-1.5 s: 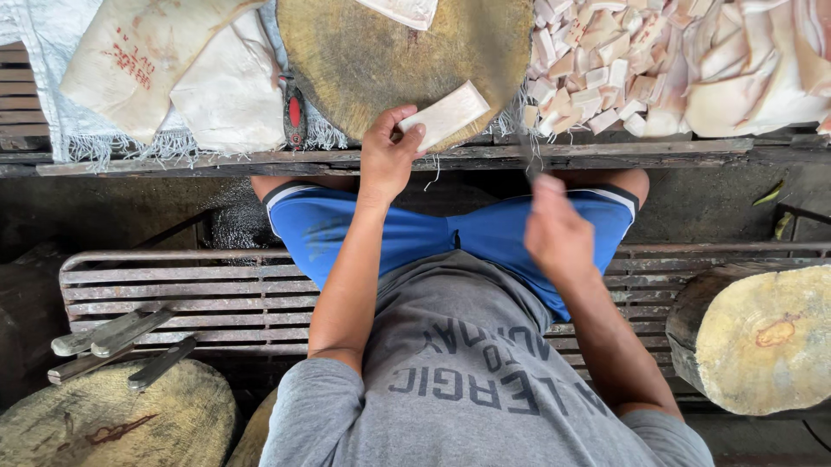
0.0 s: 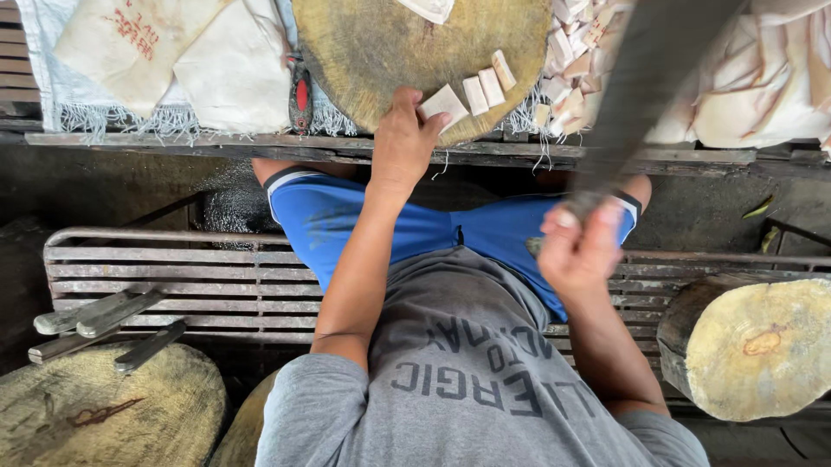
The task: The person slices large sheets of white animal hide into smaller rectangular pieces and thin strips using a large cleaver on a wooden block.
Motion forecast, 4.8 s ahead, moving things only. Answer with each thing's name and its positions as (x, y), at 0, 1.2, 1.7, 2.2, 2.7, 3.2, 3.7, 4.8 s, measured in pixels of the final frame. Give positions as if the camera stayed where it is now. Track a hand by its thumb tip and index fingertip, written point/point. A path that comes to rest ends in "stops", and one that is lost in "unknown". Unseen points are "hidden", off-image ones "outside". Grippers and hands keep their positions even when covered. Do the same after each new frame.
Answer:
large steel cleaver: (636, 97) (485, 123) (624, 61) (598, 85) (600, 86) (549, 89) (516, 104) (524, 72)
white hide strip: hidden outside outside outside outside (489, 91) (478, 107) (462, 97)
left hand: (441, 117)/(417, 102) (364, 38)/(354, 25) outside outside outside (482, 112)/(470, 86) (465, 123)/(463, 91) (448, 131)/(440, 92)
right hand: (553, 211)/(588, 189) (542, 210)/(554, 169) (613, 157)/(643, 118) (586, 176)/(608, 136) (583, 183)/(606, 144) (567, 196)/(588, 154) (558, 207)/(566, 165) (563, 205)/(575, 165)

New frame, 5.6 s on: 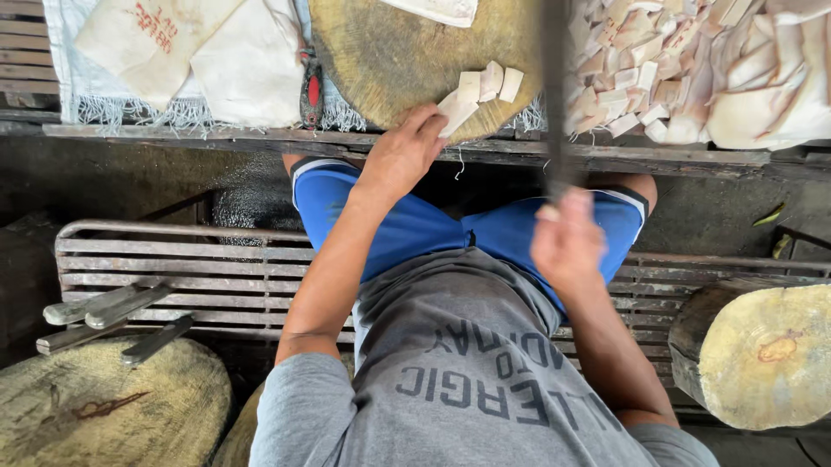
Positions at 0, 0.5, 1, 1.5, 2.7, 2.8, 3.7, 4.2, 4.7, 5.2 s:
large steel cleaver: (556, 91) (611, 98) (496, 113) (510, 138) (541, 88) (535, 81) (520, 102) (487, 103) (481, 108) (466, 118)
white hide strip: (453, 113) (449, 114) (442, 125) hidden hidden hidden hidden hidden hidden hidden
white hide strip: (434, 9) (434, 9) (434, 9) (434, 9) (483, 101) (480, 101) (469, 105) (463, 106) (455, 110) (445, 115)
left hand: (441, 144)/(441, 123) (442, 140)/(436, 128) (398, 118)/(397, 109) (415, 113)/(414, 76) (472, 131)/(466, 85) (461, 133)/(459, 88) (444, 139)/(441, 102) (448, 131)/(444, 97) (448, 130)/(442, 98) (425, 133)/(392, 109)
right hand: (550, 205)/(564, 179) (563, 217)/(594, 191) (548, 238)/(559, 200) (549, 251)/(557, 213) (560, 200)/(579, 159) (562, 201)/(580, 158) (548, 201)/(556, 162) (537, 210)/(549, 169) (526, 212)/(535, 170) (521, 222)/(526, 181)

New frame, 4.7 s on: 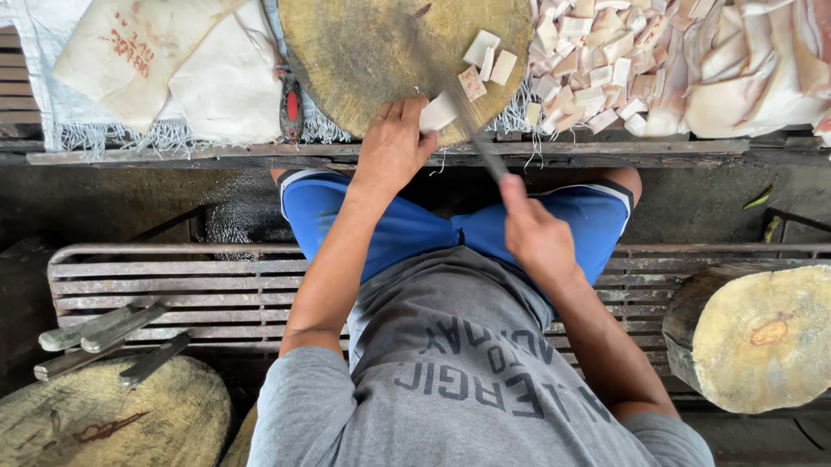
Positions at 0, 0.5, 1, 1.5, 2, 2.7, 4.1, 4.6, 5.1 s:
large steel cleaver: (461, 110) (447, 121) (452, 147) (597, 67) (566, 85) (502, 97) (582, 94) (572, 92) (563, 104)
white hide strip: hidden hidden hidden outside outside (467, 110) (457, 112) (454, 108) (445, 115)
white hide strip: hidden hidden hidden outside outside (381, 37) stops
left hand: (430, 133)/(423, 102) (407, 138)/(373, 116) (324, 3)/outside outside (394, 44)/outside (460, 134)/(446, 96) (440, 136)/(432, 105) (446, 129)/(434, 97) (437, 135)/(415, 104)
right hand: (512, 210)/(517, 168) (508, 220)/(509, 179) (525, 234)/(531, 192) (598, 164)/(622, 130) (568, 182)/(586, 147) (540, 203)/(548, 162) (553, 208)/(577, 178) (550, 212)/(570, 185) (541, 220)/(547, 192)

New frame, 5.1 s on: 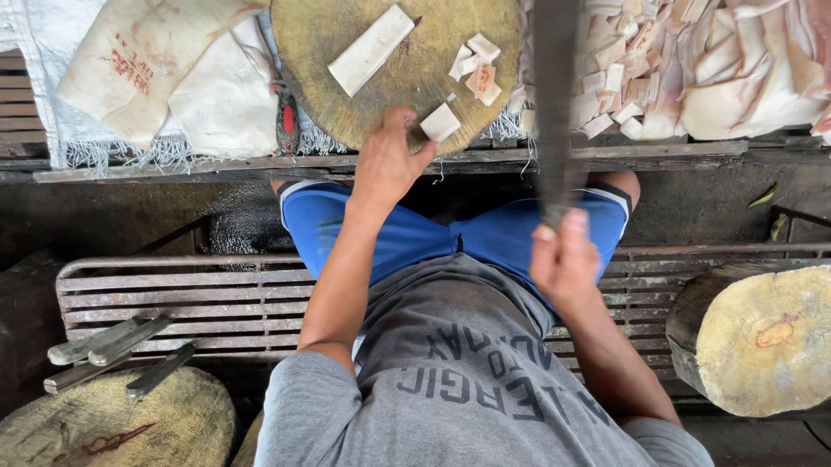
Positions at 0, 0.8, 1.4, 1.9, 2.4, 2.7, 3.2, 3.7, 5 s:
large steel cleaver: (554, 110) (527, 78) (529, 91) (576, 82) (583, 89) (527, 91) (521, 86) (509, 91) (474, 64)
white hide strip: (371, 49) (385, 43) (450, 106) (448, 106) (450, 111) (445, 119) (441, 114) (435, 119) hidden
left hand: (432, 144)/(409, 114) (371, 70)/(350, 37) (437, 137)/(428, 99) (419, 140)/(413, 101) (429, 142)/(422, 107) (432, 140)/(423, 106) (439, 138)/(423, 108) (439, 141)/(420, 112) (425, 88)/(414, 62)
right hand: (536, 225)/(542, 197) (565, 175)/(583, 139) (547, 194)/(566, 152) (555, 197)/(581, 170) (551, 196)/(570, 168) (559, 205)/(576, 165) (558, 206)/(572, 166) (549, 211)/(565, 171) (500, 131)/(507, 91)

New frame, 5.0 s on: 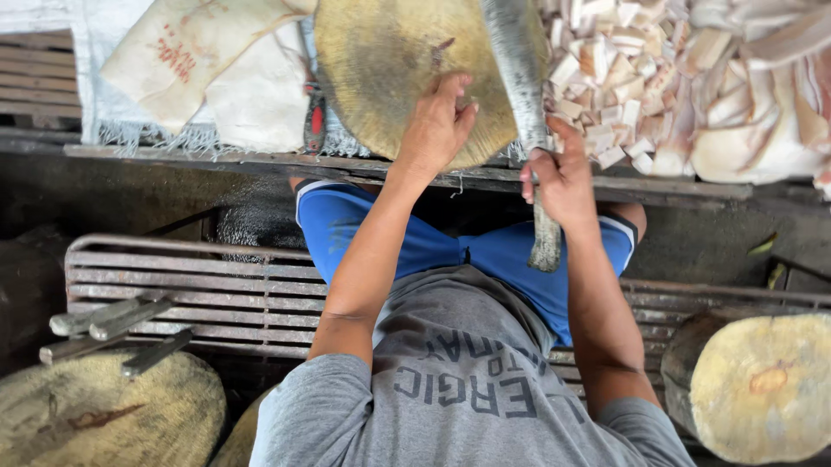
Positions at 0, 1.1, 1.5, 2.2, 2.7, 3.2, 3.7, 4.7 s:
large steel cleaver: (522, 91) (426, 39) (426, 39) (426, 39) (559, 195) (712, 92) (711, 101) (545, 100)
large hide sheet with red stamps: (182, 49) outside outside (464, 71) (496, 50) (511, 29) (474, 77) (463, 84)
left hand: (474, 106)/(468, 80) (218, 51)/(192, 25) outside (351, 6)/(368, 15) (428, 57)/(429, 49) (415, 31)/outside (384, 125)/(373, 107) (390, 116)/(377, 94)
right hand: (538, 159)/(550, 121) (239, 33)/(212, 1) outside (533, 27)/outside (550, 173)/(572, 141) (750, 132)/(762, 113) (739, 200)/(754, 205) (546, 179)/(548, 181)

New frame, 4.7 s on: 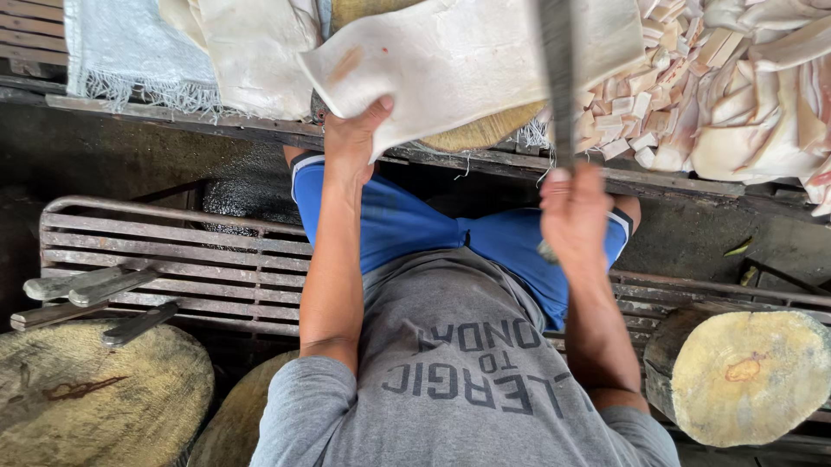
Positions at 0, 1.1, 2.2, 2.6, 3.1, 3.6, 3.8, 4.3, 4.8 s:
large steel cleaver: (560, 84) (468, 92) (613, 86) (466, 98) (546, 96) (554, 96) (554, 94) (534, 89) (507, 92)
large hide sheet with red stamps: (474, 65) (455, 89) (380, 104) (322, 116) (270, 20) (254, 22) stops
rectangular white hide piece: hidden hidden (541, 53) (541, 53) (541, 53) (541, 53) (545, 53) (438, 62) (424, 73)
left hand: (390, 100)/(375, 76) (356, 156)/(352, 138) (354, 133)/(345, 105) (292, 132)/(280, 91) (328, 48)/(254, 45) (504, 51)/outside (498, 57)/(483, 29) (383, 25)/(372, 21) (403, 118)/(378, 57)
right hand: (557, 169)/(559, 171) (504, 182)/(518, 186) (563, 189)/(576, 189) (512, 201)/(527, 202) (539, 181)/(535, 190) (543, 182)/(545, 174) (546, 179)/(548, 167) (543, 206)/(568, 163) (539, 205)/(550, 164)

